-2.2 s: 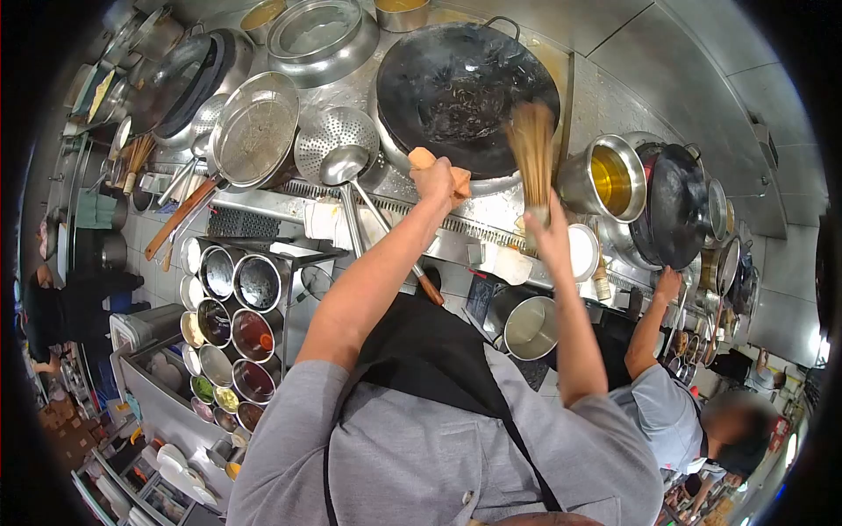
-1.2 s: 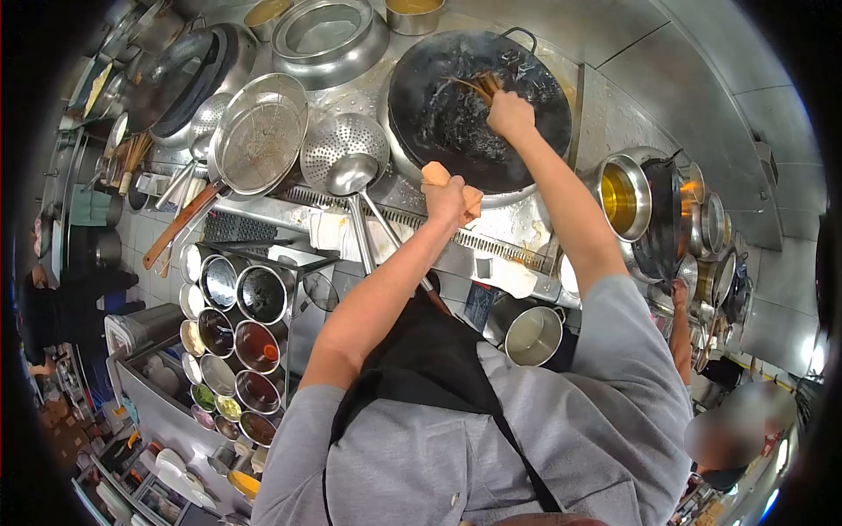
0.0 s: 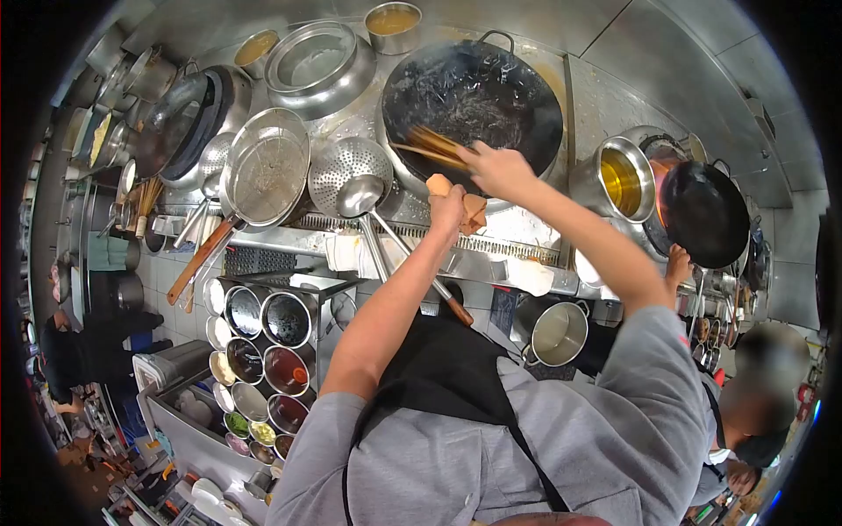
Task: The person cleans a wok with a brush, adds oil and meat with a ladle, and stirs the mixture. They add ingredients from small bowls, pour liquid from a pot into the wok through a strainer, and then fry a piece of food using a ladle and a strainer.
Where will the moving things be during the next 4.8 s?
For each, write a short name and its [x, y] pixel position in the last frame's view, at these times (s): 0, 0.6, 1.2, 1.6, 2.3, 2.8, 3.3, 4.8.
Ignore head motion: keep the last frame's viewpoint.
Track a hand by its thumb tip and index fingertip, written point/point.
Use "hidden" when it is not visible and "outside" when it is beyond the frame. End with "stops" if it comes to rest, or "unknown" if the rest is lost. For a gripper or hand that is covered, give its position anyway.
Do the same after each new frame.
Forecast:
large black wok: [472, 117] [473, 119] [496, 123] [556, 120] [469, 123] stops
bamboo wok brush: [445, 150] [489, 189] [586, 267] [591, 247] [581, 263] [554, 269] stops
folded orange cloth: [458, 203] [453, 198] [460, 182] [510, 169] [434, 207] [431, 239] [369, 315] [416, 368]
long steel ladle with wooden grip: [397, 239] [397, 239] [397, 239] [397, 239] [397, 239] [397, 226] [621, 234] [531, 171]
left hand: [456, 188]/[455, 190] [456, 188]/[450, 188] [476, 179]/[432, 164] [521, 190]/[488, 161] [438, 198]/[411, 196] [434, 218]/[448, 231] [369, 284]/[400, 283] [415, 358]/[427, 342]
right hand: [478, 176]/[465, 151] [499, 189]/[490, 169] [546, 242]/[551, 209] [551, 220]/[549, 190] [528, 255]/[538, 243] [452, 307]/[455, 298] [594, 318]/[592, 308] [549, 244]/[548, 237]

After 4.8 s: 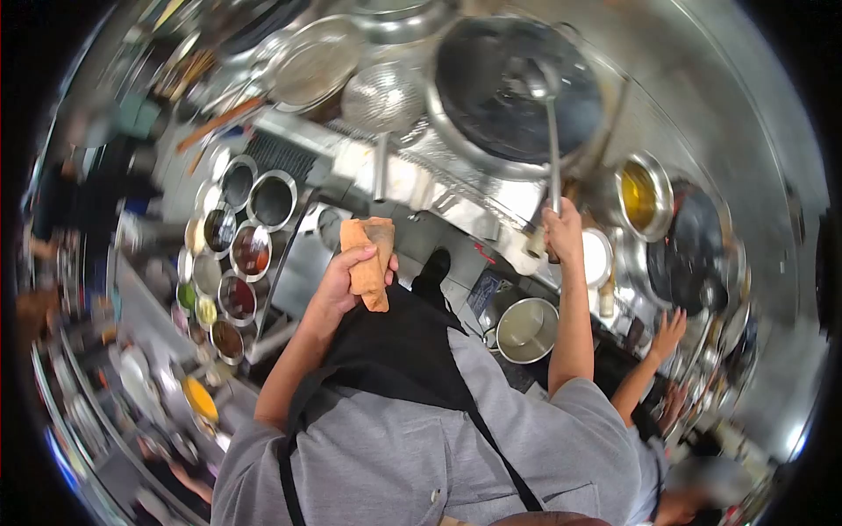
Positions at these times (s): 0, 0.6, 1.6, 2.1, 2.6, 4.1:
folded orange cloth: [368, 260] [284, 379] [282, 461] [275, 461] [216, 440] [481, 45]
long steel ladle with wooden grip: [554, 145] [370, 303] [210, 444] [202, 462] [180, 427] [571, 137]
medium steel bowl: hidden [254, 458] [254, 458] [252, 461] [188, 425] [495, 57]
pile of browned meat pieces: hidden [254, 458] [254, 458] [254, 457] [192, 417] [528, 84]
left hand: [371, 245]/[390, 241] [269, 373]/[276, 366] [273, 465]/[278, 461] [265, 464]/[271, 464] [203, 437]/[201, 436] [473, 53]/[472, 34]
right hand: [547, 209]/[548, 202] [315, 298]/[301, 299] [227, 440]/[230, 437] [204, 453]/[206, 460] [210, 442]/[210, 447] [532, 210]/[537, 203]

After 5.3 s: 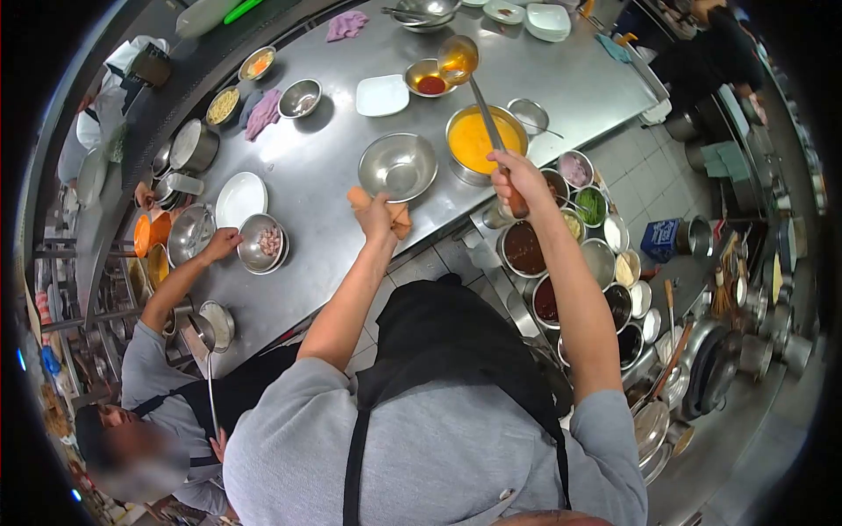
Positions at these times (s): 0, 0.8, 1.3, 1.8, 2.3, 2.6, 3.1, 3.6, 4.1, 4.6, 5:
folded orange cloth: [382, 213] [342, 194] [494, 263] [562, 473] outside outside [555, 431] [512, 300] [437, 262] [431, 245] [447, 247]
long steel ladle with wooden grip: [483, 112] [453, 94] [671, 277] outside outside outside outside [519, 523] stops
medium steel bowl: [397, 168] [338, 151] [340, 145] stops
left hand: [388, 195]/[383, 196] [327, 177]/[332, 185] [509, 245]/[507, 250] [559, 483]/[570, 471] outside outside [552, 444]/[574, 422] [529, 312]/[535, 294] [451, 260]/[450, 244] [444, 241]/[440, 227] [461, 247]/[457, 230]
right hand: [496, 153]/[491, 158] [482, 123]/[470, 124] [617, 405]/[611, 386] outside outside outside outside [563, 458]/[574, 460] [581, 195]/[577, 196] [574, 205]/[567, 202] [576, 222]/[569, 216]

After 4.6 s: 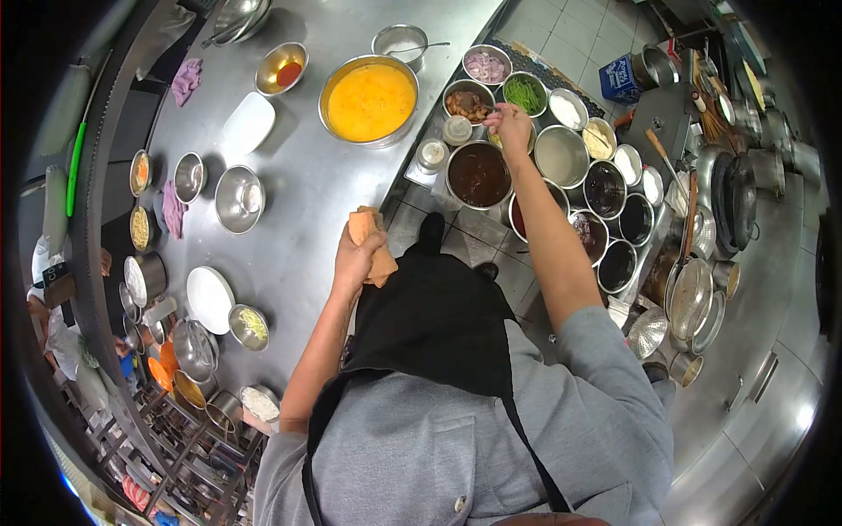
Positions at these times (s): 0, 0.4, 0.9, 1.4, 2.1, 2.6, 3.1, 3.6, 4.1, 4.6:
large black wok: [660, 385] [660, 385] [660, 385] [660, 385] [660, 385] [660, 385] [660, 385] [660, 385] [652, 461] [652, 450]
folded orange cloth: [372, 245] [388, 239] [427, 210] [447, 227] [444, 209] [622, 345] [605, 423] [609, 413] [609, 413] [608, 401]
long steel ladle with wooden grip: [607, 431] [607, 431] [607, 431] [607, 431] [607, 431] [607, 431] [609, 440] [604, 455] [605, 458] [612, 467]
small steel spoon: [479, 112] [476, 110] [644, 240] [652, 428] [492, 121] hidden hidden hidden hidden hidden
left hand: [382, 235]/[372, 219] [400, 231]/[389, 213] [428, 225]/[430, 195] [437, 238]/[449, 219] [464, 217]/[456, 180] [632, 320]/[627, 313] [614, 430]/[613, 418] [624, 418]/[614, 414] [617, 419]/[615, 413] [613, 405]/[612, 404]
right hand: [504, 106]/[495, 105] [516, 122]/[505, 118] [662, 299]/[657, 284] [651, 451]/[650, 444] [521, 161]/[504, 159] [629, 371]/[630, 366] [583, 445]/[582, 445] [568, 471]/[569, 469] [572, 479]/[572, 479] [590, 465]/[589, 462]

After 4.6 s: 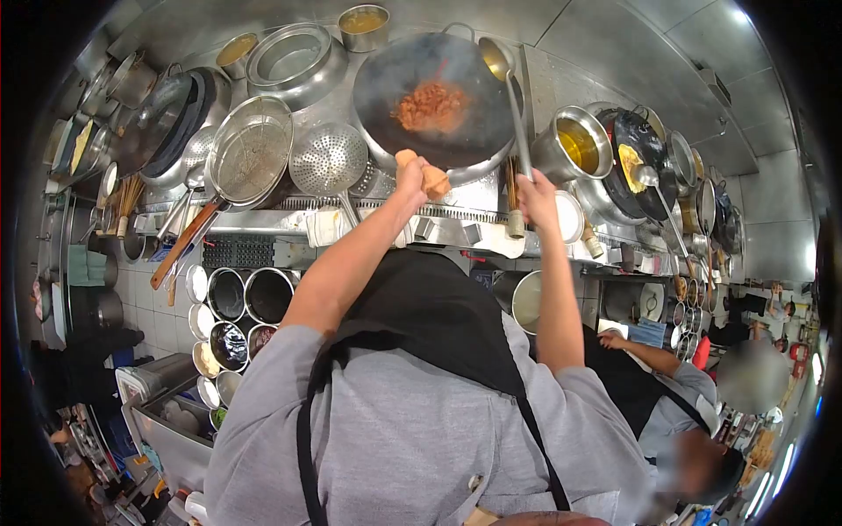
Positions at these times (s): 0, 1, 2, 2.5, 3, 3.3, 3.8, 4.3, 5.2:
folded orange cloth: [424, 175] [388, 226] [399, 225] [390, 228] [383, 220] [407, 191] [433, 178] [433, 175] [405, 203]
long steel ladle with wooden grip: [517, 121] [485, 135] [464, 139] [455, 143] [472, 152] [495, 150] [494, 174] [498, 167] [477, 134]
left hand: [426, 162]/[427, 162] [392, 206]/[398, 206] [403, 215]/[409, 207] [392, 215]/[398, 211] [388, 205]/[390, 203] [402, 158]/[411, 170] [437, 165]/[440, 166] [434, 162]/[440, 163] [409, 171]/[425, 182]
right hand: [520, 177]/[518, 176] [511, 194]/[514, 191] [493, 197]/[494, 188] [485, 194]/[485, 190] [511, 211]/[513, 206] [535, 212]/[537, 200] [545, 234]/[547, 220] [559, 227]/[560, 210] [495, 199]/[502, 188]

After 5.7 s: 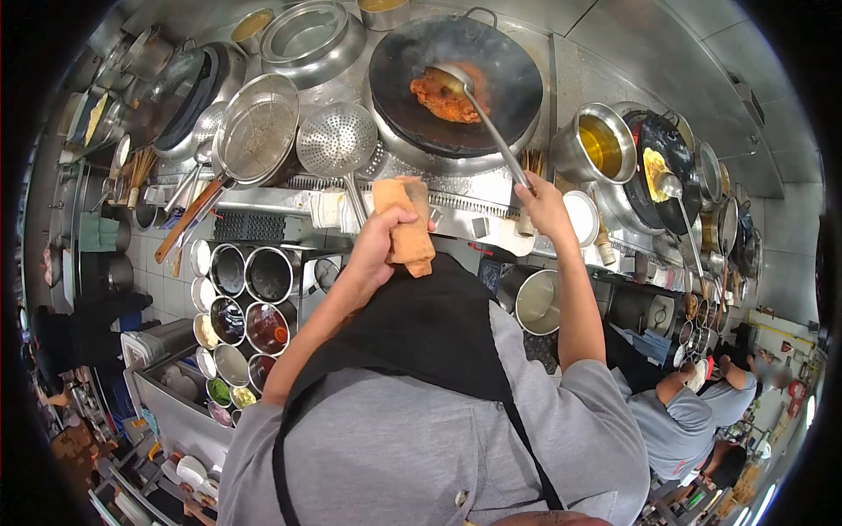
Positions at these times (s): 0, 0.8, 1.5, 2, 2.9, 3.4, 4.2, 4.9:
folded orange cloth: [405, 224] [398, 198] [385, 200] [367, 202] [382, 227] [403, 243] [437, 151] [420, 194]
long steel ladle with wooden grip: [492, 129] [502, 137] [485, 139] [495, 130] [472, 123] [478, 128] [481, 120] [502, 130]
pile of browned meat pieces: [447, 95] [448, 90] [446, 90] [439, 89] [440, 91] [460, 93] [453, 93] [460, 74]
left hand: [409, 210]/[422, 200] [404, 190]/[417, 180] [387, 187]/[404, 187] [369, 192]/[388, 188] [387, 218]/[404, 210] [410, 235]/[413, 218] [442, 133]/[444, 138] [425, 183]/[430, 186]
right hand: [518, 187]/[522, 177] [535, 213]/[536, 207] [508, 201]/[517, 189] [515, 201]/[525, 187] [499, 195]/[509, 181] [514, 182]/[517, 167] [507, 186]/[512, 174] [536, 205]/[543, 188]

